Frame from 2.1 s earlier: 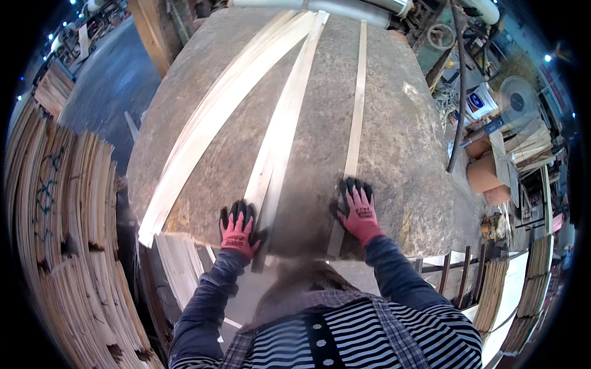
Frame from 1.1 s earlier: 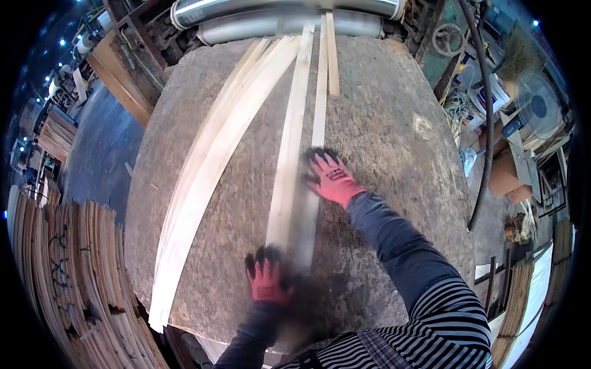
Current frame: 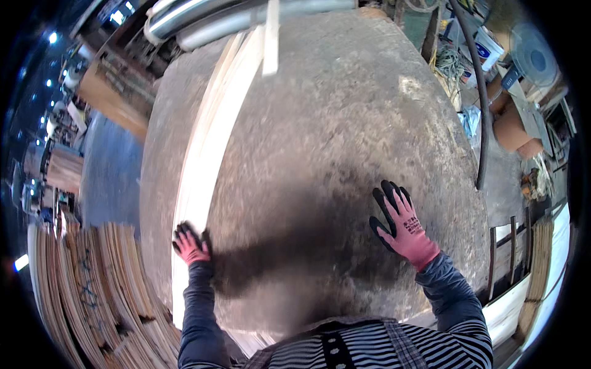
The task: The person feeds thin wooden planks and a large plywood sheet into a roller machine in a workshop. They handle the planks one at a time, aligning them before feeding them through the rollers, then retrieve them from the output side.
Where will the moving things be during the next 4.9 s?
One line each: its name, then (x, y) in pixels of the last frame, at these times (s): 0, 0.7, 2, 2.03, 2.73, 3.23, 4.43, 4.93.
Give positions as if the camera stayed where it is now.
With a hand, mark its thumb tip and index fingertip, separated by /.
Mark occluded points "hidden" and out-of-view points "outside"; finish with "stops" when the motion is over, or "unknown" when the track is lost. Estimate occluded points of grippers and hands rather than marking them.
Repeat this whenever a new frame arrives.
thin pale wood strip: hidden (255, 277) (289, 39) (289, 39) hidden hidden hidden hidden
thin pale wood strip: hidden (199, 262) (242, 59) (242, 59) hidden hidden hidden hidden
thin pale wood strip: hidden hidden (237, 182) (246, 188) (344, 183) (340, 97) hidden hidden
pale wood strip with grey streaks: hidden hidden (229, 183) (238, 189) (270, 189) (276, 97) hidden hidden
thin pale wood strip: hidden hidden hidden hidden hidden hidden (252, 323) (317, 184)
thin pale wood strip: hidden hidden hidden hidden hidden hidden (251, 246) (269, 156)
left hand: (208, 235)/(188, 222) (244, 295)/(222, 280) (252, 266)/(230, 248) (263, 265)/(243, 246) (304, 309)/(293, 285) (302, 188)/(290, 165) (301, 325)/(287, 303) (303, 264)/(290, 239)
right hand: (376, 229)/(382, 196) (297, 283)/(300, 256) (301, 263)/(305, 230) (297, 275)/(301, 243) (341, 306)/(354, 282) (343, 197)/(356, 175) (315, 301)/(322, 276) (343, 253)/(356, 227)

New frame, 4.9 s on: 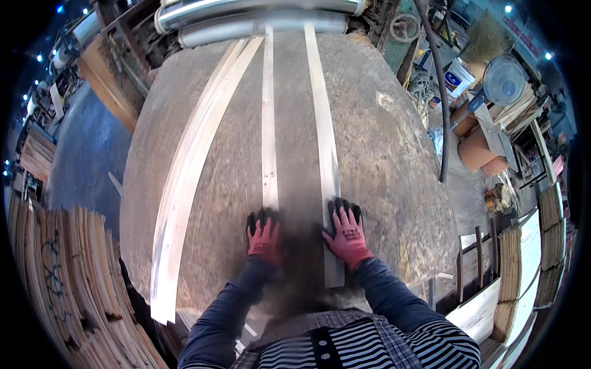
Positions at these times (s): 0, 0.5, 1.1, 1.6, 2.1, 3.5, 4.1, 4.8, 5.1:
thin pale wood strip: (326, 143) (320, 65) (297, 46) hidden hidden hidden hidden hidden hidden
thin pale wood strip: (269, 138) (273, 82) hidden hidden hidden hidden hidden hidden hidden
thin pale wood strip: (192, 166) (200, 146) (256, 201) (301, 183) (304, 97) hidden hidden hidden hidden
thin pale wood strip: hidden (189, 147) (243, 196) (262, 180) (261, 94) hidden hidden hidden hidden
pale wood strip with grey streaks: hidden hidden (182, 172) (182, 172) (182, 172) (305, 162) (291, 92) (257, 40) hidden
thin pale wood strip: hidden hidden hidden hidden hidden (238, 191) (246, 72) (221, 47) hidden
narrow tan wood strip: hidden hidden hidden hidden hidden (184, 166) (184, 166) (247, 185) (267, 176)
thin whitish wood strip: hidden hidden hidden hidden hidden (174, 169) (174, 169) (231, 188) (227, 181)
left hand: (287, 247)/(275, 222) (227, 186)/(210, 163) (253, 272)/(238, 253) (281, 276)/(271, 253) (271, 157)/(260, 139) (276, 254)/(266, 231) (238, 133)/(226, 114) (223, 276)/(205, 258) (240, 298)/(228, 277)
right hand: (325, 235)/(335, 213) (324, 133)/(335, 111) (273, 286)/(274, 260) (303, 271)/(312, 248) (307, 158)/(312, 140) (305, 230)/(305, 209) (296, 105)/(300, 89) (246, 286)/(241, 263) (258, 280)/(254, 256)

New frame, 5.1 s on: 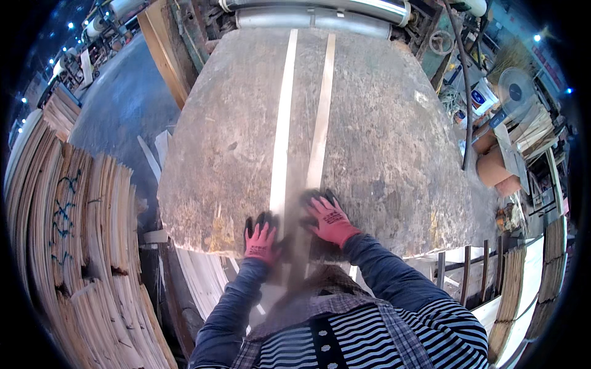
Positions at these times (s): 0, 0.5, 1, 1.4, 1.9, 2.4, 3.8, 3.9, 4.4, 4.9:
narrow tan wood strip: (319, 143) (325, 94) (324, 40) (324, 40) hidden hidden hidden hidden hidden hidden
thin whitish wood strip: (282, 143) (283, 90) (273, 42) (273, 42) hidden hidden hidden hidden hidden hidden
left hand: (281, 249)/(274, 226) (283, 162)/(277, 142) (246, 137)/(236, 119) (165, 237)/(168, 232) (166, 291)/(165, 279) (196, 283)/(196, 278) outside/(135, 356) (145, 363)/(126, 334) (99, 355)/(79, 345) unknown
right hand: (308, 227)/(307, 203) (322, 139)/(320, 124) (294, 136)/(295, 116) (232, 248)/(232, 225) (233, 244)/(235, 223) (228, 240)/(228, 221) (323, 232)/(337, 212) (323, 231)/(337, 211) (277, 232)/(289, 208) (130, 294)/(110, 271)

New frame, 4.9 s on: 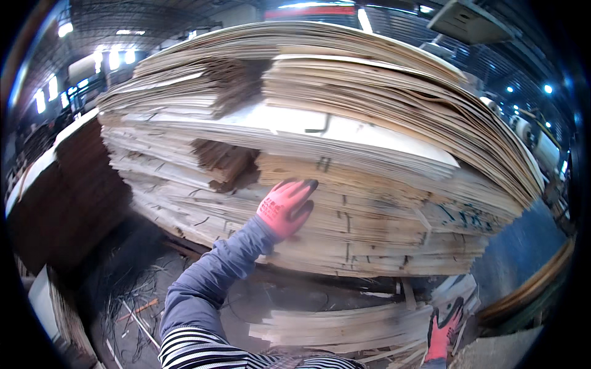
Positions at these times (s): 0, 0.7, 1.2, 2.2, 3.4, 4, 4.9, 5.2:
bunch of large veneer sheets: (295, 30) (295, 30) (295, 30) (216, 27) (206, 25) (216, 10) (213, 30) (215, 21)
left hand: (305, 212)/(314, 184) (164, 230)/(160, 210) (150, 98)/(143, 83) (161, 88)/(155, 74) (162, 84)/(156, 73) (163, 84)/(158, 70) (161, 85)/(156, 73) (160, 87)/(153, 74)
right hand: (434, 320)/(460, 305) (354, 215)/(370, 174) (176, 54)/(171, 24) (176, 48)/(172, 37) (168, 44)/(160, 43) (179, 30)/(166, 30) (172, 49)/(175, 40) (149, 57)/(153, 44)

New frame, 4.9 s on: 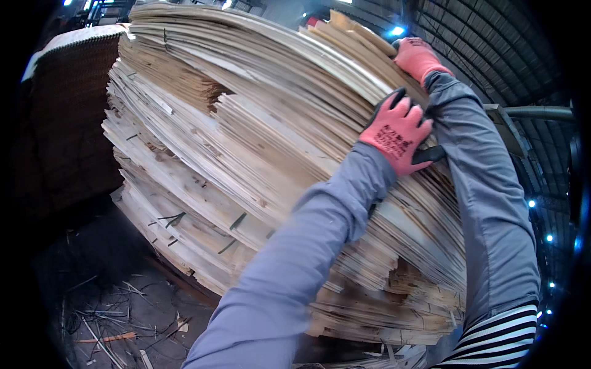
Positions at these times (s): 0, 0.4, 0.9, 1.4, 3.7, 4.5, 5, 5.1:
bunch of large veneer sheets: (386, 51) (449, 74) hidden hidden hidden hidden hidden hidden
left hand: (440, 162)/(440, 123) (422, 150)/(426, 111) unknown
right hand: (406, 62)/(411, 52) (446, 78)/(454, 61) unknown

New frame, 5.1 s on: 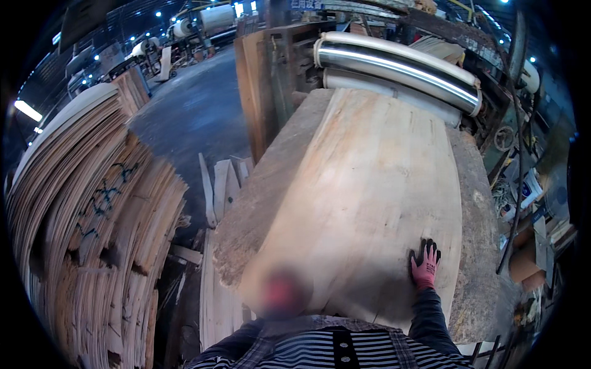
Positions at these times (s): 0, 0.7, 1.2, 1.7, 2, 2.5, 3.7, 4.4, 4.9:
left hand: (307, 296)/(294, 274) (304, 299)/(293, 276) (307, 287)/(295, 267) stops

